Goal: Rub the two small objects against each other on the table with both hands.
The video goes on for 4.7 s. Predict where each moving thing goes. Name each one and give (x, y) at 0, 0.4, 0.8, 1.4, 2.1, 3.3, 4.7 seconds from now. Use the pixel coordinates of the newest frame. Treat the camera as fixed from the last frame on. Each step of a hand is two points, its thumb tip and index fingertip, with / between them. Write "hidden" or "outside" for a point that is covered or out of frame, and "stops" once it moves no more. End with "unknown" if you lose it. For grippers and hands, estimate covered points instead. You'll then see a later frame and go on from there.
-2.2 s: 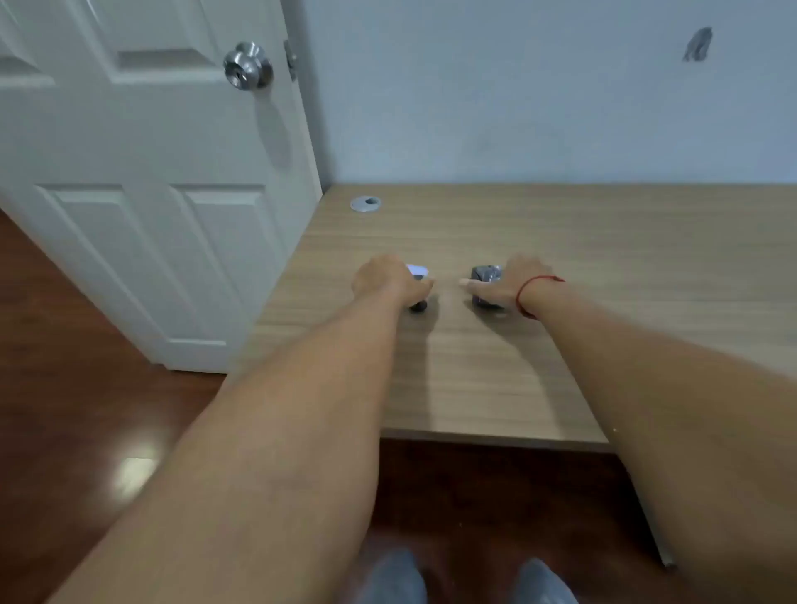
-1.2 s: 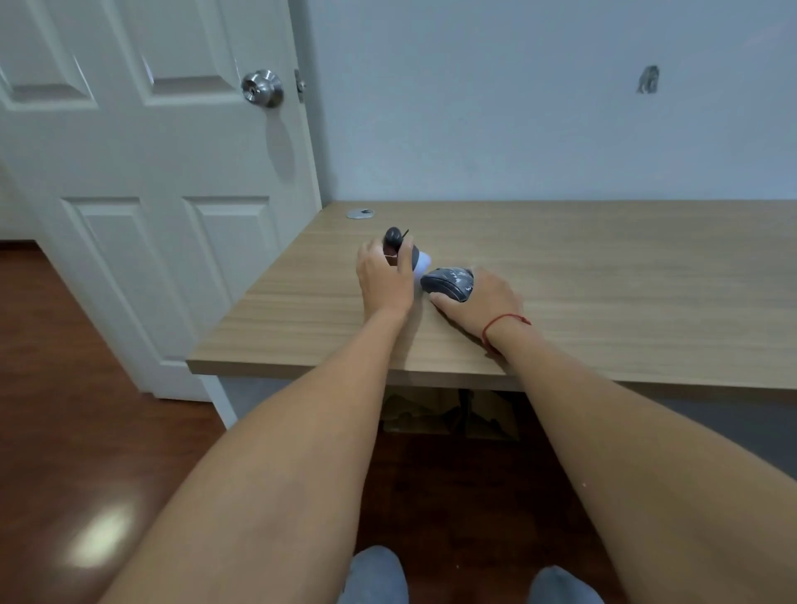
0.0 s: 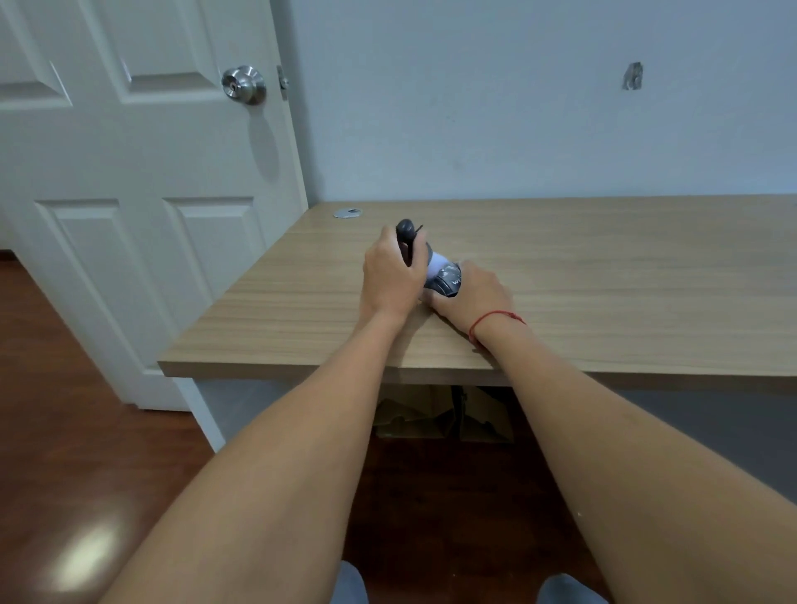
left hand: (418, 230)/(405, 245) (421, 229)/(411, 249) (424, 229)/(414, 248) (416, 236)/(406, 255) (428, 236)/(416, 253) (419, 233)/(408, 249) (433, 233)/(420, 252)
right hand: (419, 292)/(447, 283) (424, 293)/(447, 280) (424, 293)/(447, 280) (420, 291)/(444, 281) (427, 293)/(448, 282) (431, 292)/(452, 253) (433, 293)/(451, 273)

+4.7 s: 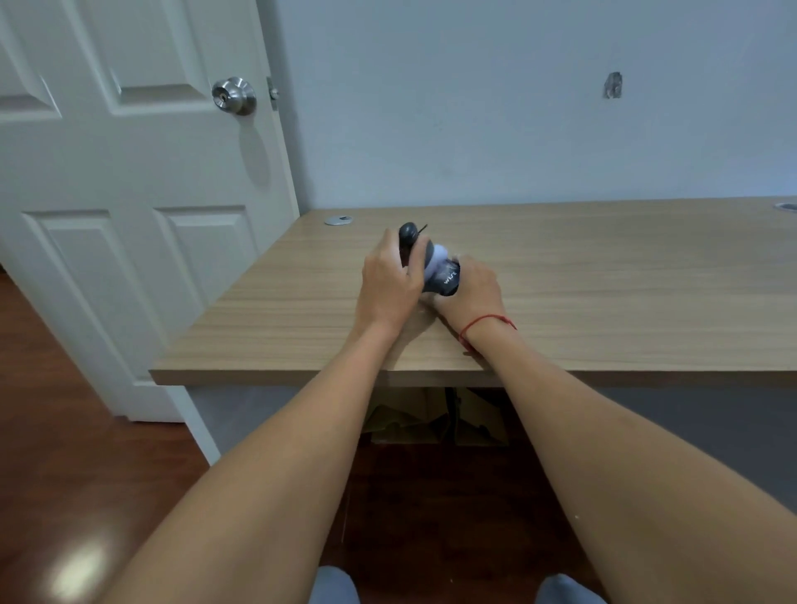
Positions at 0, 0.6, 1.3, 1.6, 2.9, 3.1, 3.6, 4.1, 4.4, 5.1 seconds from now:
black brush with white bristles: (422, 252) (411, 257) (413, 262) (414, 257) (412, 253) (411, 252) (389, 257) (392, 258) (399, 264) (408, 259)
dark gray computer mouse: (443, 276) (437, 277) (443, 280) (446, 277) (436, 269) (437, 270) (420, 264) (427, 276) (431, 277) (441, 270)
left hand: (421, 238)/(409, 258) (411, 242)/(400, 258) (415, 249)/(404, 265) (413, 243)/(401, 263) (409, 234)/(399, 257) (408, 238)/(399, 257) (383, 241)/(376, 256) (385, 236)/(382, 256) (396, 248)/(389, 262) (408, 244)/(397, 260)
right hand: (423, 297)/(440, 277) (415, 296)/(439, 276) (418, 288)/(450, 283) (421, 280)/(453, 283) (430, 269)/(436, 259) (428, 272)/(434, 267) (426, 267)/(432, 254) (407, 277)/(429, 273) (417, 283)/(435, 272) (422, 290)/(438, 265)

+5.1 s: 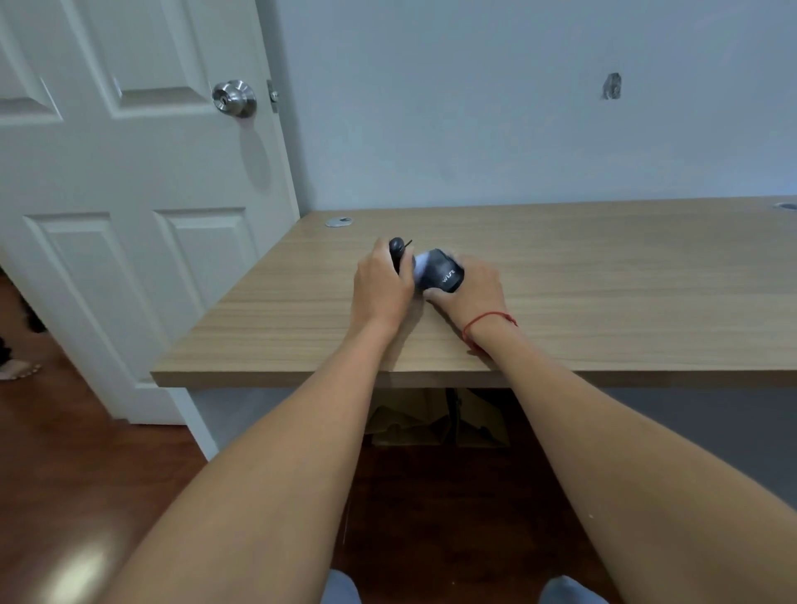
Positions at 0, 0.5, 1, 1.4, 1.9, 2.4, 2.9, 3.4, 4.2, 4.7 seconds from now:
black brush with white bristles: (410, 260) (424, 253) (422, 246) (415, 248) (430, 250) (422, 255) (391, 250) (429, 253) (426, 253) (409, 252)
left hand: (410, 246)/(399, 262) (423, 240)/(413, 257) (419, 235)/(408, 252) (412, 238)/(402, 255) (426, 239)/(415, 254) (421, 241)/(410, 252) (389, 237)/(381, 253) (427, 239)/(415, 253) (425, 239)/(414, 253) (412, 239)/(403, 253)
right hand: (423, 292)/(439, 267) (428, 292)/(457, 259) (427, 297)/(446, 253) (425, 295)/(446, 251) (426, 294)/(444, 271) (433, 284)/(440, 270) (432, 285)/(438, 262) (437, 281)/(440, 261) (449, 269)/(449, 259) (445, 271)/(446, 263)

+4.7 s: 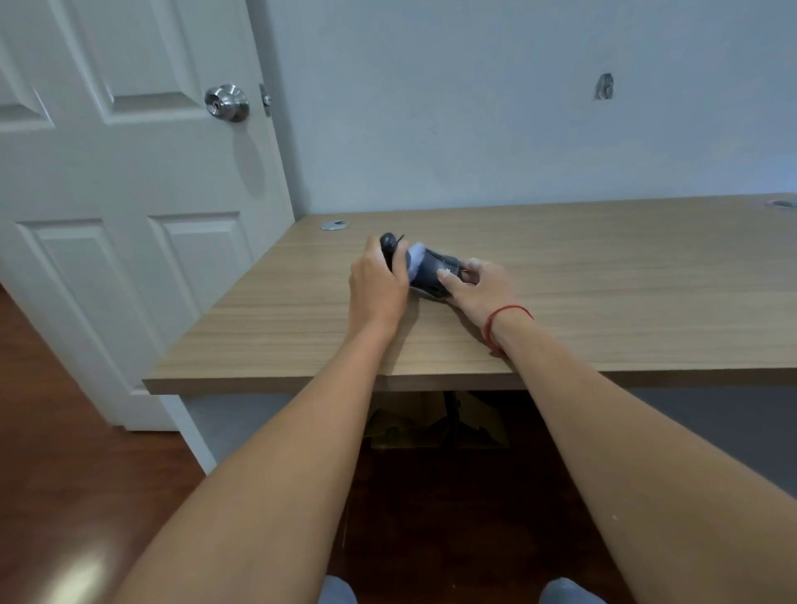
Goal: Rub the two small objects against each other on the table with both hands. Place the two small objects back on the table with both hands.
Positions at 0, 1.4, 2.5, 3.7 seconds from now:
black brush with white bristles: (402, 254) (411, 274) (408, 266) (393, 267)
dark gray computer mouse: (435, 273) (433, 286) (430, 289) (434, 269)
left hand: (405, 240)/(396, 254) (411, 249)/(398, 269) (412, 249)/(400, 266) (399, 281)/(397, 282)
right hand: (439, 273)/(440, 264) (444, 270)/(434, 268) (446, 266)/(440, 293) (437, 258)/(441, 264)

